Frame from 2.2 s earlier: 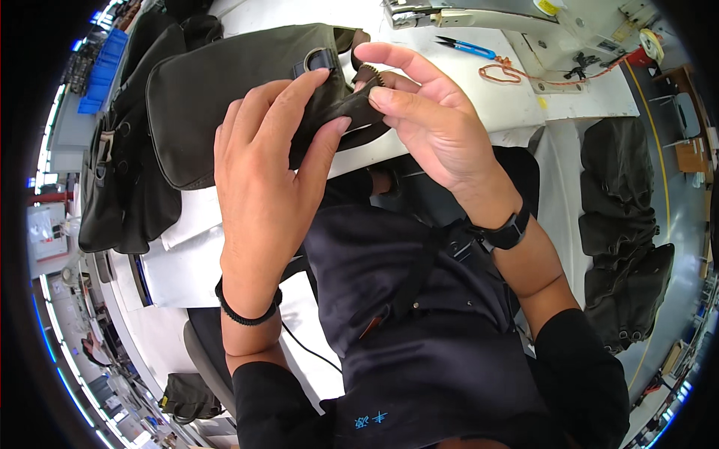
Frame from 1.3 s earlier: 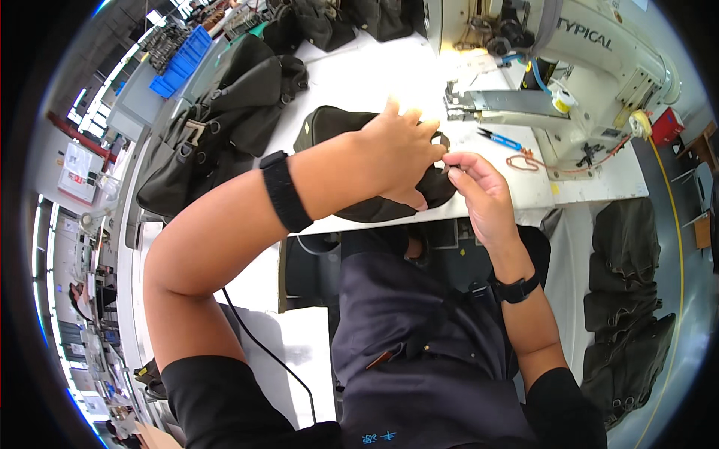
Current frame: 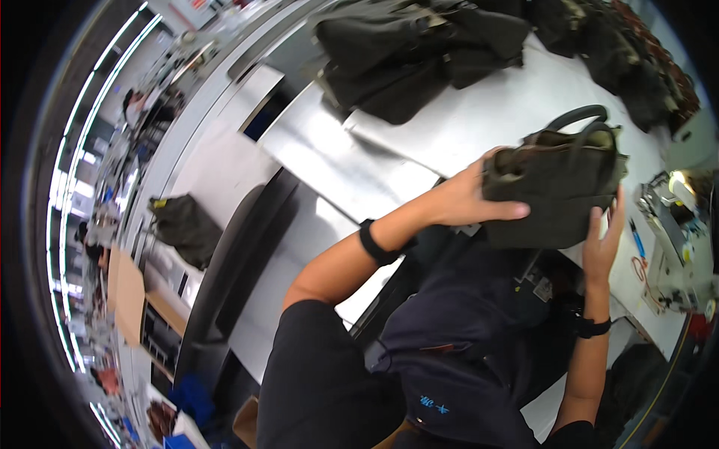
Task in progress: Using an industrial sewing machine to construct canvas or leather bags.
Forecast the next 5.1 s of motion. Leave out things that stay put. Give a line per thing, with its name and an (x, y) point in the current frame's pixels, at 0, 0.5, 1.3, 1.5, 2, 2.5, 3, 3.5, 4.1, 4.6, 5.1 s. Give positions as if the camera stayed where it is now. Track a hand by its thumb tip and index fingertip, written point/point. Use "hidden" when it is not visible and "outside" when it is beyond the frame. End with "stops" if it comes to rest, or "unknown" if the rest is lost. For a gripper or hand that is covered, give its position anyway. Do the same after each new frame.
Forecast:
dark olive canvas handbag: (553, 193) (581, 114) (619, 62) (626, 66) (617, 59) (594, 52) (594, 55) (586, 58) stops
dark olive canvas handbag with open zipper: (376, 56) (376, 56) (376, 56) (376, 56) (376, 56) (376, 56) (376, 56) (376, 56) (389, 53) (410, 22) (583, 184)
left hand: (523, 216)/(523, 162) (531, 109)/(529, 113) (599, 71)/(600, 52) (612, 73)/(614, 55) (604, 70)/(604, 60) (579, 72)/(556, 57) (577, 73)/(540, 63) (567, 143)/(550, 109) (407, 7)/(391, 1) outside (561, 93)/(561, 86)
right hand: (598, 206)/(621, 185) (598, 208)/(613, 185) (595, 265)/(610, 253) (591, 271)/(599, 265) (596, 265)/(607, 258) (596, 266)/(609, 247) (599, 262)/(612, 244) (603, 250)/(615, 235) (605, 248)/(615, 236) stops

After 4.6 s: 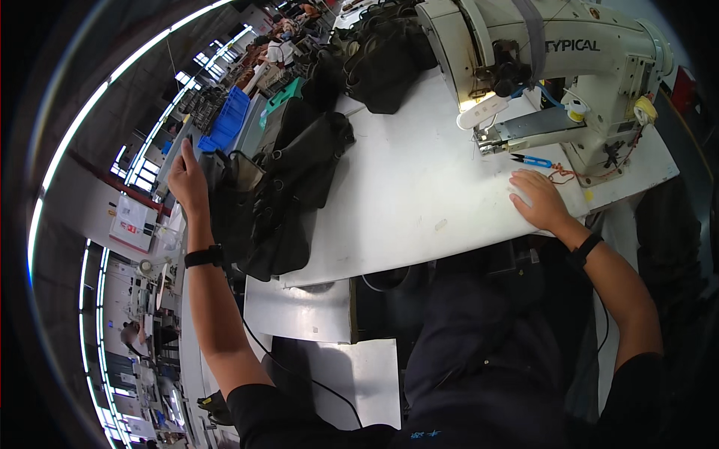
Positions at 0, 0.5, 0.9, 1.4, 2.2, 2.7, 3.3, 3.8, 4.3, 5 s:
dark olive canvas handbag with open zipper: (247, 213) (421, 200) (419, 202) (421, 205) (431, 222) (408, 242) (420, 244) (420, 258) (421, 261) (423, 256)
left hand: (190, 146)/(195, 165) (347, 168)/(345, 163) (371, 218)/(368, 209) (371, 244)/(373, 224) (405, 177)/(428, 155) (391, 177)/(403, 165) (425, 171)/(430, 158) (436, 176)/(444, 170) (428, 174)/(421, 170) (419, 169)/(418, 163)
right hand: (515, 198)/(514, 182) (514, 194)/(513, 180) (516, 195)/(515, 181) (468, 243)/(468, 227) (461, 202)/(462, 180) (455, 181)/(451, 172) (446, 176)/(444, 164) (463, 178)/(457, 172) (445, 178)/(453, 173) (442, 170)/(451, 173)

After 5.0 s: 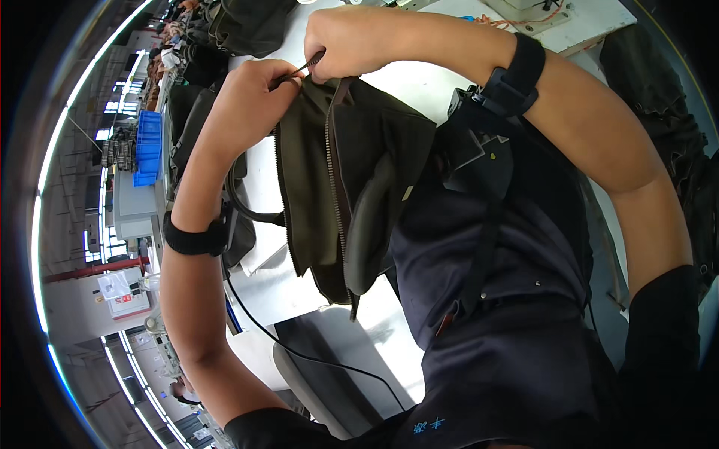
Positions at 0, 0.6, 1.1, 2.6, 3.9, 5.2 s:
dark olive canvas handbag with open zipper: (343, 180) (341, 179) (345, 181) (259, 170) (300, 93) (328, 30)
right hand: (325, 71)/(338, 69) (328, 66)/(331, 63) (325, 69)/(337, 64) (257, 82)/(264, 73) (399, 95)/(387, 88) outside

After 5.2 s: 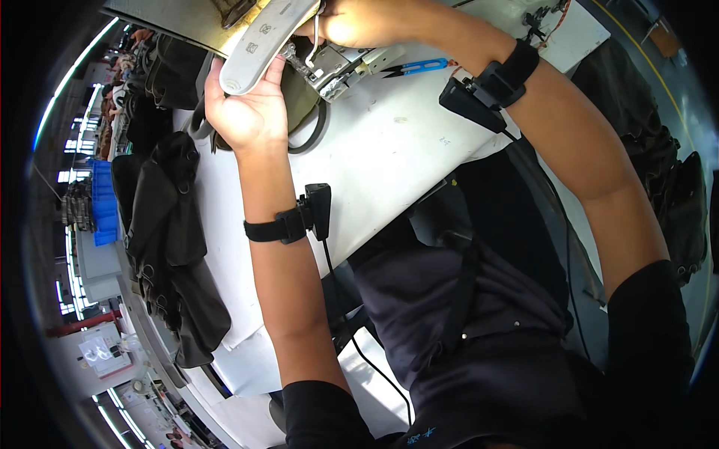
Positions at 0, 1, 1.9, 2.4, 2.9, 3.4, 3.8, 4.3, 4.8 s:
dark olive canvas handbag with open zipper: (275, 90) (245, 140) (242, 139) (241, 134) (244, 132) (240, 132) (247, 136) (242, 129) (242, 122)
left hand: (213, 62)/(235, 30) (249, 118)/(265, 93) (269, 83)/(291, 59) (288, 67)/(300, 49) (273, 66)/(289, 38) (272, 69)/(292, 41) (265, 71)/(290, 39) (265, 70)/(288, 40) (284, 70)/(303, 51)
right hand: (307, 31)/(310, 37) (317, 54)/(336, 51) (328, 43)/(326, 43) (292, 44)/(298, 36) (299, 37)/(301, 30) (302, 39)/(309, 30) (300, 39)/(314, 38) (306, 42)/(311, 38) (310, 37)/(315, 32)

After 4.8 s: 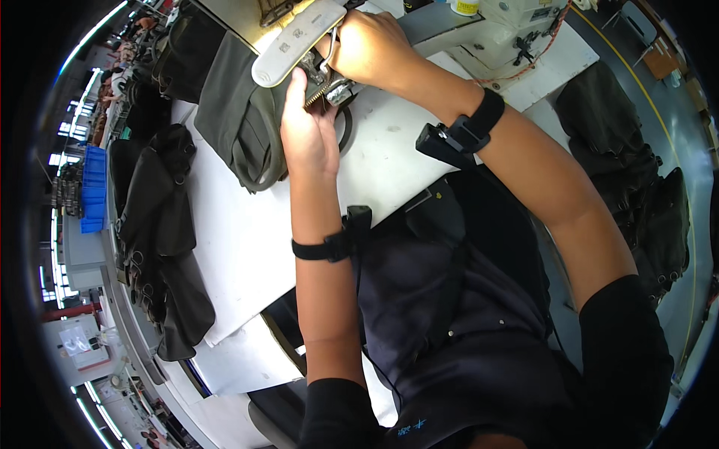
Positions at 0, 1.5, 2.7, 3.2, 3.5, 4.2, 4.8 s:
dark olive canvas handbag with open zipper: (247, 118) (254, 126) (248, 132) (243, 131) (242, 116) (250, 120) (252, 129)
left hand: (293, 72)/(311, 57) (314, 103)/(320, 96) (288, 77)/(305, 61) (296, 80)/(307, 59) (285, 80)/(297, 58) (314, 98)/(336, 99) (319, 107)/(345, 111)
right hand: (319, 45)/(324, 40) (328, 52)/(331, 41) (354, 35)/(348, 30) (322, 45)/(326, 42) (322, 47)/(330, 44) stops

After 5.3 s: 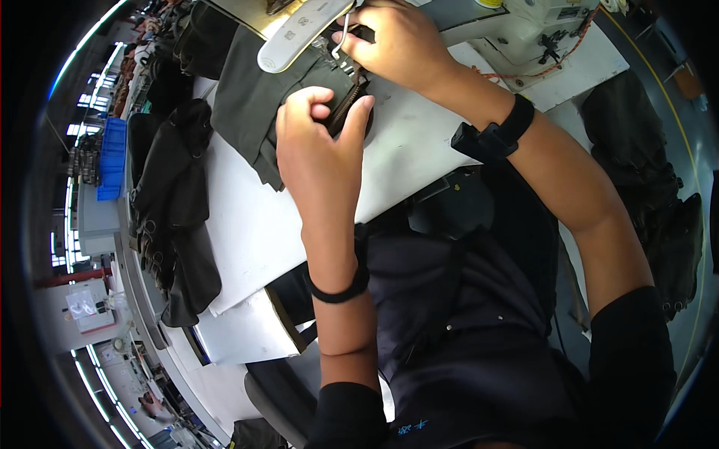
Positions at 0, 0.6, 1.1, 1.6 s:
left hand: (355, 102)/(330, 100) (339, 90)/(330, 92) (303, 85)/(300, 82) (352, 107)/(327, 83)

